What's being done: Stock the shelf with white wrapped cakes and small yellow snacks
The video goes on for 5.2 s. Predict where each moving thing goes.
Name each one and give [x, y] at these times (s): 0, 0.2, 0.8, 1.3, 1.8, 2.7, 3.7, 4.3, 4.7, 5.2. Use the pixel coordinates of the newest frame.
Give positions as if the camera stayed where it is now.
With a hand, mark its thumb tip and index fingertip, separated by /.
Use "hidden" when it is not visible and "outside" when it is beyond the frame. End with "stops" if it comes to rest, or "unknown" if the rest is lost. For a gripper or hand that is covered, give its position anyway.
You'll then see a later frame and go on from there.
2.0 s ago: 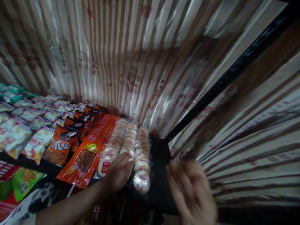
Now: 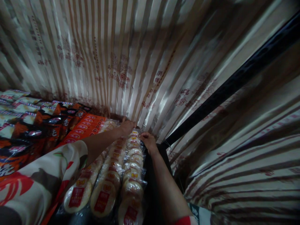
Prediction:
left hand: [133, 130]/[135, 129] [133, 130]/[134, 132] [133, 131]/[132, 133] [134, 131]/[133, 132] [131, 140]/[131, 140] [131, 135]/[131, 135] [131, 136]/[131, 136] [131, 140]/[129, 140] stops
right hand: [139, 135]/[141, 137] [140, 135]/[142, 138] [141, 136]/[143, 139] [140, 138]/[142, 140] [140, 142]/[142, 142] [143, 139]/[144, 145] [141, 141]/[140, 143] [144, 144]/[144, 150] [141, 152]/[143, 156] [140, 148]/[142, 152]

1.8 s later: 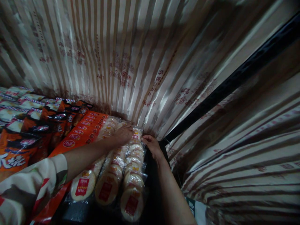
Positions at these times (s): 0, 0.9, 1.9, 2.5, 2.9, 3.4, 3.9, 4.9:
left hand: [132, 137]/[132, 137] [132, 132]/[132, 132] [132, 132]/[132, 133] [132, 136]/[130, 137] [132, 136]/[130, 136] [132, 136]/[131, 137] [135, 146]/[133, 147] [137, 148]/[134, 148]
right hand: [141, 138]/[143, 139] [144, 136]/[145, 142] [141, 137]/[141, 140] [145, 140]/[145, 146] [142, 147]/[144, 152] [141, 144]/[143, 148] [143, 146]/[144, 148] [143, 149]/[143, 150]

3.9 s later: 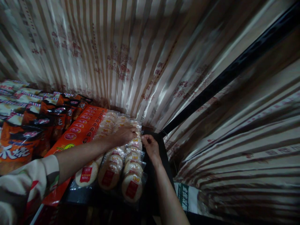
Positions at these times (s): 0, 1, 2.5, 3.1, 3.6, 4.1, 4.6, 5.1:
left hand: [134, 138]/[132, 139] [136, 139]/[133, 140] [135, 146]/[132, 143] [134, 146]/[131, 145] [136, 149]/[132, 145] [134, 153]/[130, 149] [133, 153]/[130, 150] [124, 193]/[133, 181]
right hand: [142, 137]/[143, 139] [142, 140]/[142, 142] [143, 146]/[143, 147] [140, 161]/[142, 164] [142, 154]/[141, 157] [145, 167]/[146, 175] [142, 167]/[143, 171] [142, 163]/[142, 162]

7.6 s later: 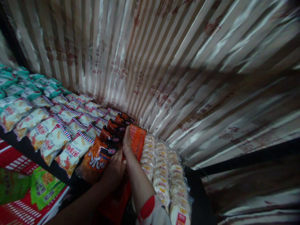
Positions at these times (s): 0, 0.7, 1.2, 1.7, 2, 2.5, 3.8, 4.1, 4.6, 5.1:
row of white wrapped cakes: [161, 176] [161, 176] [161, 176] [161, 176] [161, 176] [162, 185] [163, 179] stops
large orange snack stick packet: [125, 169] [121, 163] [121, 163] [120, 163] [120, 163] [121, 169] stops
left hand: [124, 161]/[123, 149] [135, 193]/[137, 174] [131, 190]/[136, 174] [129, 188]/[135, 173] [131, 185]/[134, 173] [149, 200]/[151, 186] [169, 211]/[169, 193] [168, 211]/[168, 193] stops
right hand: [130, 128]/[129, 125] [128, 143]/[134, 138] [129, 142]/[134, 137] [129, 143]/[133, 137] [134, 141]/[135, 135] [160, 153]/[158, 145] [148, 153]/[152, 144] [149, 153]/[152, 144] [148, 152]/[151, 144] [154, 149]/[156, 142]

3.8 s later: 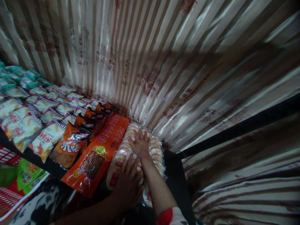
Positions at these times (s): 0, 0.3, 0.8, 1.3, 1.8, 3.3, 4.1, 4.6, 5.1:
row of white wrapped cakes: [157, 164] [157, 164] [157, 164] [157, 164] [151, 171] [149, 164] [149, 163] [149, 161] [148, 160]
left hand: [142, 186]/[143, 171] [141, 186]/[143, 171] [140, 185]/[142, 169] [140, 185]/[142, 169] [139, 184]/[142, 168] [154, 206]/[161, 195] [151, 207]/[159, 192] [153, 208]/[158, 191] [153, 206]/[158, 189]
right hand: [129, 138]/[134, 130] [129, 138]/[134, 131] [129, 138]/[133, 131] [135, 134]/[138, 128] [143, 130]/[144, 127] unknown

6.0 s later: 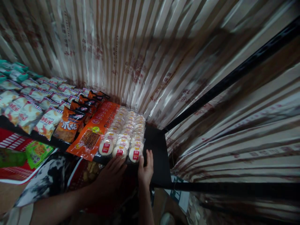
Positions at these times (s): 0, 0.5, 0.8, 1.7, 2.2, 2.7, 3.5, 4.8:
left hand: [119, 176]/[127, 167] [114, 171]/[119, 163] [115, 170]/[119, 163] [127, 169]/[134, 159] [140, 160]/[144, 152] [142, 160]/[145, 150] [136, 144]/[140, 134] [130, 115]/[129, 110]
right hand: [143, 157]/[147, 150] [136, 159]/[142, 152] [134, 159]/[142, 152] [152, 147]/[151, 142] [149, 132]/[146, 129] [153, 130]/[150, 127] [142, 124]/[144, 119] [131, 117]/[134, 113]

